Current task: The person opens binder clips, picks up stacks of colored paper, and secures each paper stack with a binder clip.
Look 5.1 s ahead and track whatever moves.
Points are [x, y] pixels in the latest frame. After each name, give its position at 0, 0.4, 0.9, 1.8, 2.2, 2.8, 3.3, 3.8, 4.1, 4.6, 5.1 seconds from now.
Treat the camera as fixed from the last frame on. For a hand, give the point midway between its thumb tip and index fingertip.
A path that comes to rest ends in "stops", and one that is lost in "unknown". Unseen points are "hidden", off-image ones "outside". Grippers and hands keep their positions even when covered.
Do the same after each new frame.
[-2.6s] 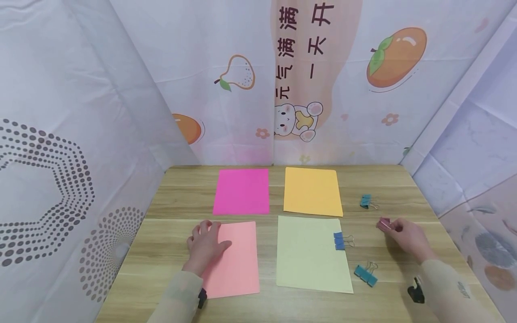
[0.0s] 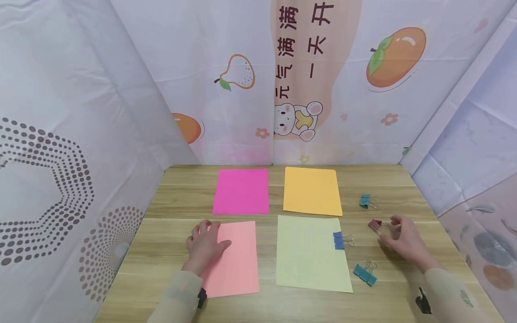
right hand: [388, 230] [386, 232] [384, 234] [384, 233] [383, 234] [381, 236] [378, 237] [378, 239] [378, 238] [377, 234] [376, 231]

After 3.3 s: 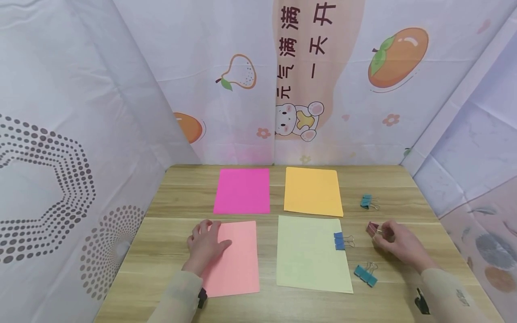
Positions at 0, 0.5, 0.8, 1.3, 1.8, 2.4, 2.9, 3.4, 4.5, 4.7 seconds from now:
pink binder clip: [372, 230] [373, 230] [373, 229] [372, 227] [370, 225] [366, 224] [364, 224] [363, 225] [353, 224] [350, 224]
right hand: [379, 237] [378, 239] [379, 239] [377, 235] [376, 232] [373, 231] [372, 231] [371, 232] [361, 231] [358, 231]

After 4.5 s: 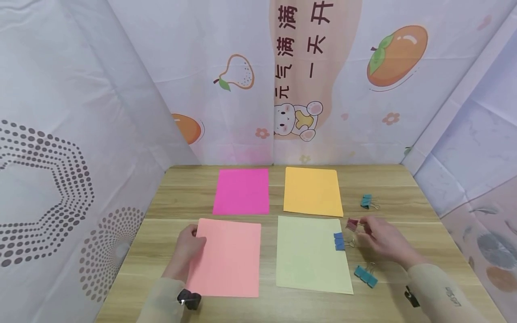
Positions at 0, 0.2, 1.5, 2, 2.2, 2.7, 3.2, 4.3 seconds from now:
pink binder clip: [353, 224] [349, 224] [335, 223] [327, 223] [324, 223] [314, 222] [307, 222] [305, 225]
salmon pink paper stack: [226, 257] [228, 254] [241, 232] [246, 226] [248, 226] [253, 226] [256, 226] [263, 228]
left hand: [198, 237] [203, 233] [212, 213] [215, 211] [217, 210] [222, 210] [225, 210] [232, 212]
right hand: [360, 231] [358, 231] [343, 230] [334, 229] [331, 229] [321, 228] [315, 229] [313, 232]

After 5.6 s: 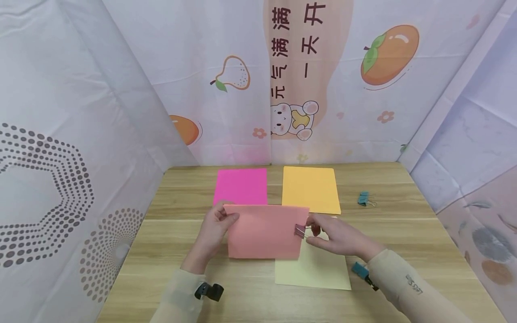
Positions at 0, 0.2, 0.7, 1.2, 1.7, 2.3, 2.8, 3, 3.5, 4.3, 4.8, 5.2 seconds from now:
pink binder clip: [301, 231] [299, 232] [288, 236] [273, 235] [262, 234] [258, 235] [259, 240] stops
salmon pink paper stack: [265, 232] [264, 237] [253, 239] [241, 241] [231, 241] [228, 242] [229, 248] [230, 249] stops
left hand: [236, 214] [235, 215] [230, 215] [216, 215] [207, 218] [206, 220] [206, 224] [205, 226] [205, 227] [200, 228] [199, 226] [201, 222]
right hand: [305, 236] [307, 236] [315, 234] [330, 231] [342, 230] [352, 229] [354, 228] [355, 228] [357, 229] stops

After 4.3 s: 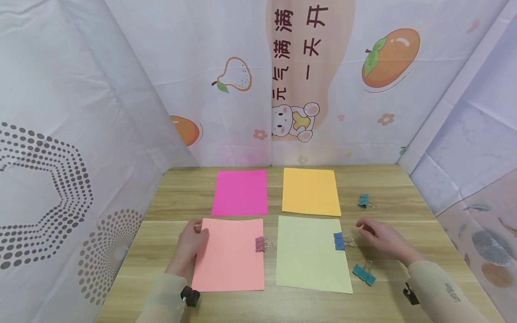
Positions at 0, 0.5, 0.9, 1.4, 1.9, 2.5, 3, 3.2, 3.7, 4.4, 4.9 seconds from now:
left hand: [200, 229] [199, 227] [201, 223] [204, 218] [206, 213] [212, 207] [213, 206] [214, 205] [217, 204] [221, 204] [224, 205]
right hand: [358, 232] [360, 231] [361, 231] [362, 229] [361, 227] [360, 224] [359, 222] [359, 221] [356, 219] [352, 217] [349, 217]

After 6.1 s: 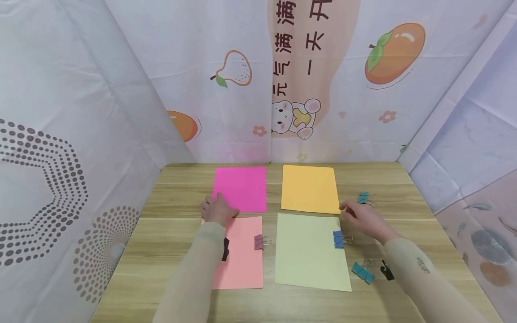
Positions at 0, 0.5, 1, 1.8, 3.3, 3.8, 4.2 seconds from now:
right hand: [341, 213] [338, 213] [333, 213] [328, 212] [323, 213] [327, 213] [328, 213]

